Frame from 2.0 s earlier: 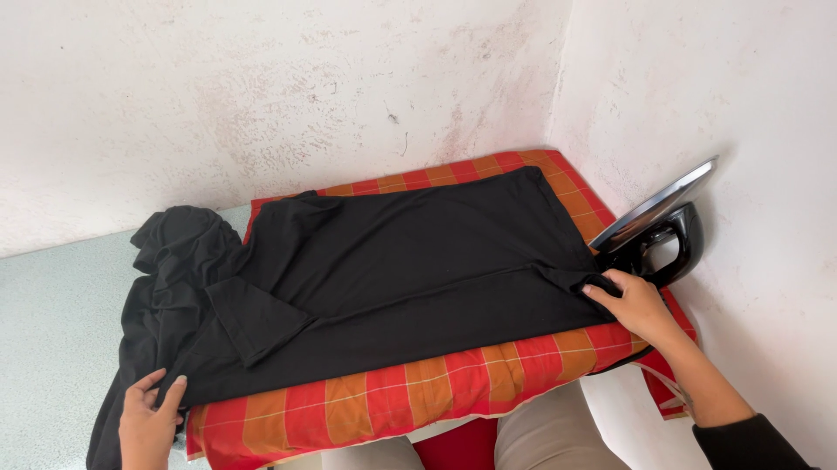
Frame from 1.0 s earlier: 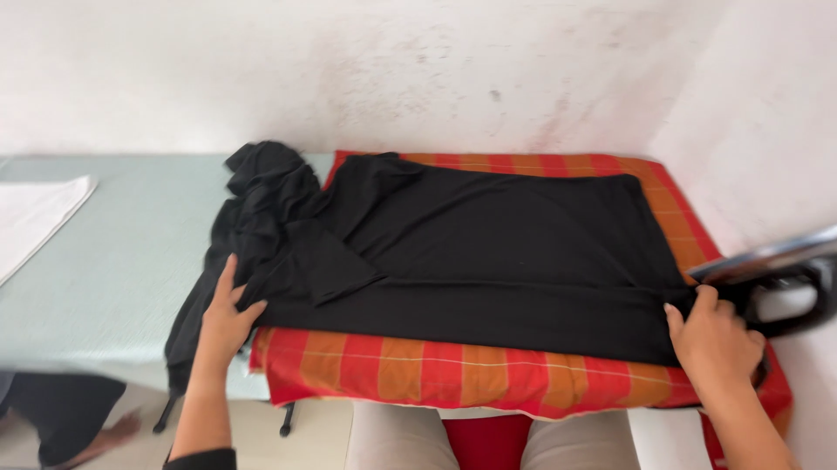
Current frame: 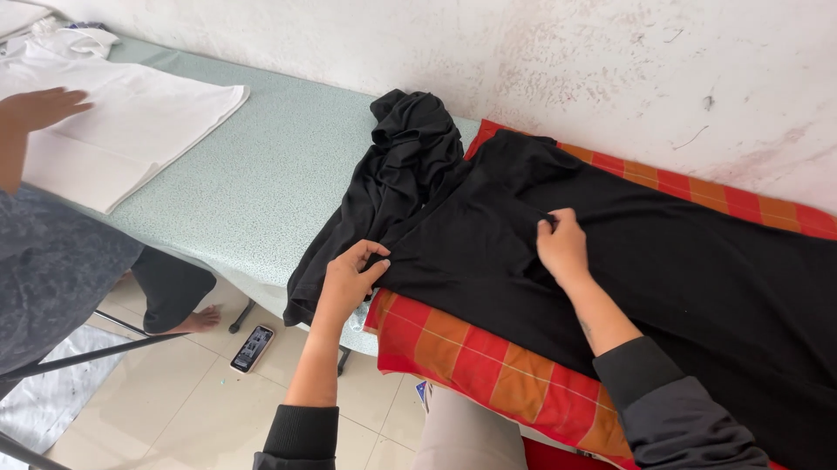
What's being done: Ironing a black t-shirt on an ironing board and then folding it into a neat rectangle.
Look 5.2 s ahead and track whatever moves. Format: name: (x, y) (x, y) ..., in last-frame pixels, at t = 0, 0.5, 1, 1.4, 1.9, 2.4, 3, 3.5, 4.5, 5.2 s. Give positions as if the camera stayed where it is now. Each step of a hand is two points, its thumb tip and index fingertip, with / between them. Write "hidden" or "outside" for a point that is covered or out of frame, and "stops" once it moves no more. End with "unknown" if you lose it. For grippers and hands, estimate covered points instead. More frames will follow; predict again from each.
black t-shirt: (615, 268) (608, 265) (610, 257) (628, 270) (664, 297) (617, 286) (621, 283) (601, 280) (610, 286) (617, 288)
left hand: (385, 269)/(388, 254) (391, 282)/(383, 260) (382, 263)/(375, 256) (380, 275)/(375, 253) (458, 274)/(469, 248) (575, 302)/(576, 299) (633, 353)/(630, 317) stops
right hand: (541, 218)/(548, 213) (479, 205)/(493, 188) (497, 183)/(498, 175) (562, 316)/(550, 310) (674, 352)/(661, 331) (829, 402)/(833, 402) outside outside outside outside

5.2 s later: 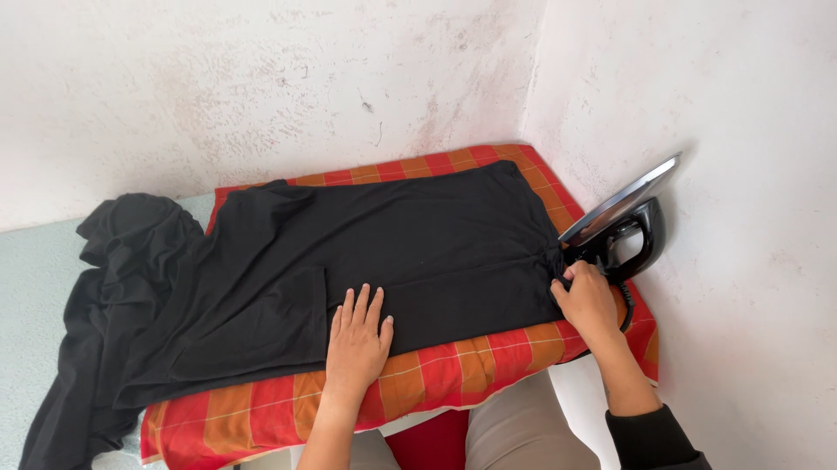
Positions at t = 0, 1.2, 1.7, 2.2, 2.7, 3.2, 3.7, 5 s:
black t-shirt: (366, 274) (366, 270) (371, 266) (379, 258) (390, 261) stops
black and silver iron: (621, 231) (529, 266) (469, 319) (376, 343) (253, 380) (397, 349) (502, 313) (544, 257)
left hand: (389, 320)/(380, 291) (282, 398)/(288, 379) (142, 407)/(113, 402) (129, 395)/(113, 391) (132, 397)/(115, 393) (128, 395)/(113, 392) (159, 372)/(143, 344) (310, 319)/(292, 286)
right hand: (556, 280)/(569, 281) (543, 244)/(570, 249) (451, 306)/(492, 293) (335, 340)/(368, 299) (204, 379)/(251, 337) (358, 341)/(404, 319) (477, 301)/(518, 293) (552, 238)/(572, 250)

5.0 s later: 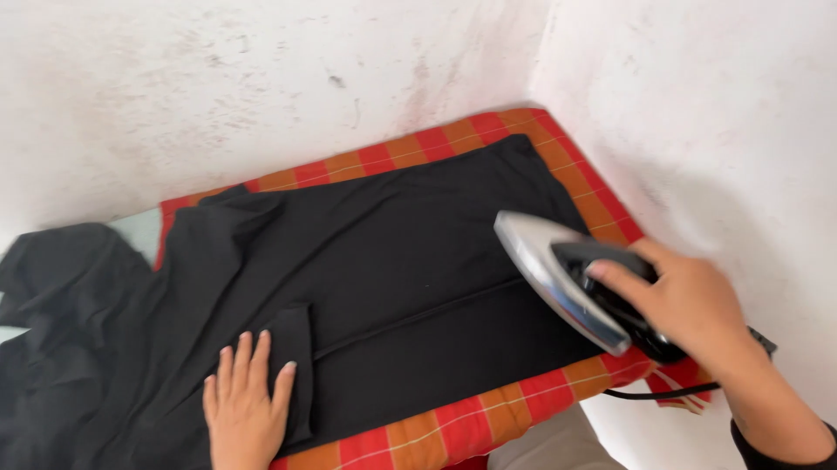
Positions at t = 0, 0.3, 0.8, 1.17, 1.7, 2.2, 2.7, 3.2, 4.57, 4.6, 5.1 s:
black t-shirt: (373, 300) (373, 300) (373, 300) (373, 300) (393, 294) (370, 283) (375, 280) (363, 286) (392, 268) (402, 267) (396, 269)
black and silver iron: (582, 285) (649, 188) (692, 253) (640, 255) stops
left hand: (291, 372)/(261, 334) (287, 368)/(261, 334) (288, 371)/(260, 335) (206, 316)/(185, 296) (193, 247)/(174, 252) (144, 237)/(137, 242) (181, 206)/(160, 225) (162, 215)/(163, 233) (138, 260)/(142, 241) (142, 266)/(144, 247) (129, 283)/(142, 270)
right hand: (596, 267)/(619, 275) (673, 220)/(685, 216) (717, 292)/(735, 281) (555, 280)/(580, 268) (510, 156)/(531, 154) (500, 116)/(505, 113) (492, 123)/(506, 139) (500, 107)/(513, 122) unknown

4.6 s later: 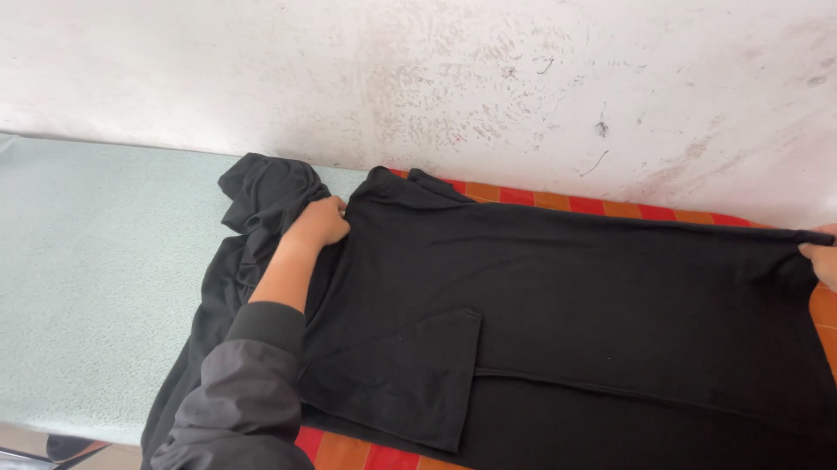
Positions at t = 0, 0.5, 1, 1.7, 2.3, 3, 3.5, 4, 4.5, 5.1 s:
black t-shirt: (556, 333) (556, 336) (546, 340) (531, 355) (520, 369) (520, 377) (537, 373) (533, 376) (530, 373) (547, 371)
left hand: (339, 221)/(344, 203) (319, 229)/(330, 221) (326, 220)/(330, 221) (340, 204)/(339, 201) (313, 287)/(318, 288) (313, 287)/(327, 284) (312, 284)/(330, 287) (306, 283)/(329, 283) (314, 288)/(329, 274) (314, 231)/(327, 226)
right hand: (795, 237)/(802, 229) (775, 258)/(780, 250) (778, 245)/(776, 249) (816, 300)/(803, 295) (694, 321)/(702, 291) (409, 314)/(405, 321) (390, 437)/(391, 403) (310, 421)/(320, 417) (325, 418)/(322, 418) (323, 414)/(320, 428)

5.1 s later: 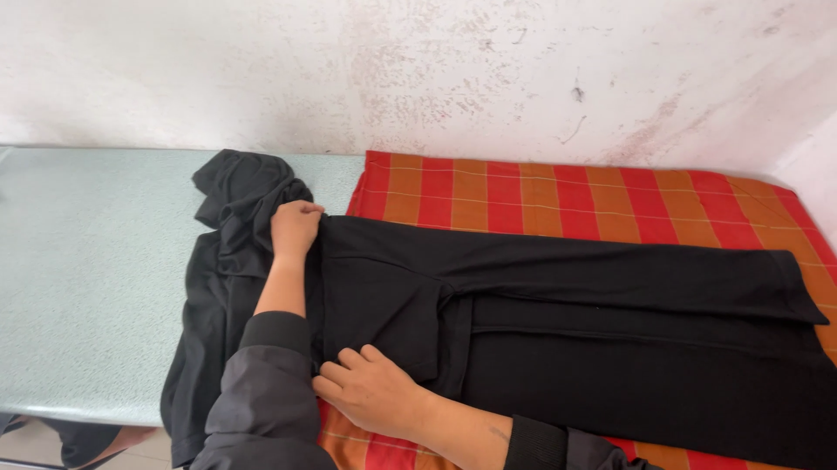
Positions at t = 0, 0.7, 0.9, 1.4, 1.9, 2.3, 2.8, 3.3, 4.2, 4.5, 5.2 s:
black t-shirt: (543, 326) (544, 331) (541, 330) (534, 332) (537, 338) (530, 331) (530, 333) (551, 334) (567, 348) (541, 333) (485, 369)
left hand: (313, 214)/(325, 209) (314, 214)/(318, 200) (334, 228)/(353, 218) (331, 235)/(345, 230) (345, 229)/(341, 230) (339, 228)/(340, 231) (333, 229)/(339, 228) (375, 233)/(388, 208) (558, 299)/(543, 293) (617, 336)/(596, 296) (525, 322)/(528, 263)
right hand: (335, 376)/(333, 389) (318, 406)/(328, 405) (333, 391)/(326, 393) (495, 245)/(498, 231) (453, 289)/(473, 285) (478, 350)/(490, 358) (484, 243)/(495, 243) (530, 256)/(547, 231) (758, 318)/(761, 300) (752, 307)/(798, 315) (596, 246)/(613, 215)

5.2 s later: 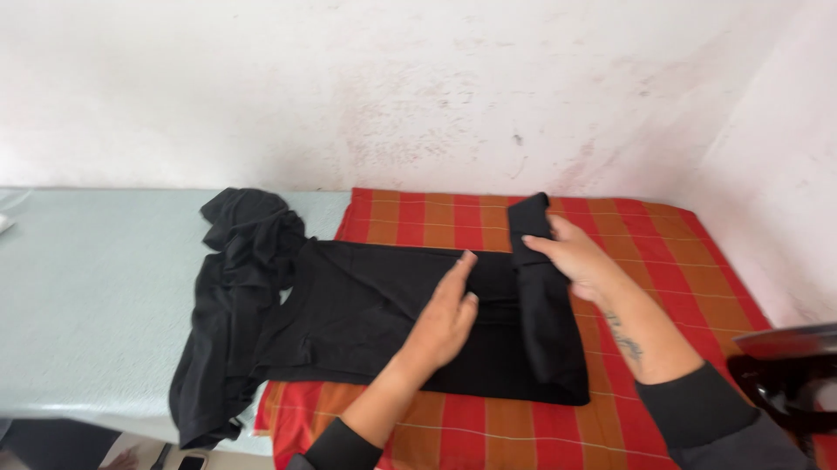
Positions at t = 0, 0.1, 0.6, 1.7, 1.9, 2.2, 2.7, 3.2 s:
black t-shirt: (432, 320) (410, 319) (386, 313) (389, 305) (389, 305) (390, 310) (380, 310) (436, 254)
left hand: (469, 298)/(470, 254) (416, 276)/(413, 240) (305, 269)/(306, 276) (366, 263)/(363, 233) (454, 283)/(468, 268) (492, 294)/(497, 295) (374, 217)/(384, 209) (294, 114)/(271, 101)
right hand: (517, 237)/(533, 219) (455, 236)/(473, 216) (318, 259)/(336, 245) (446, 265)/(443, 246) (443, 343)/(452, 329) (469, 356)/(500, 354) (456, 307)/(461, 298) (602, 113)/(601, 86)

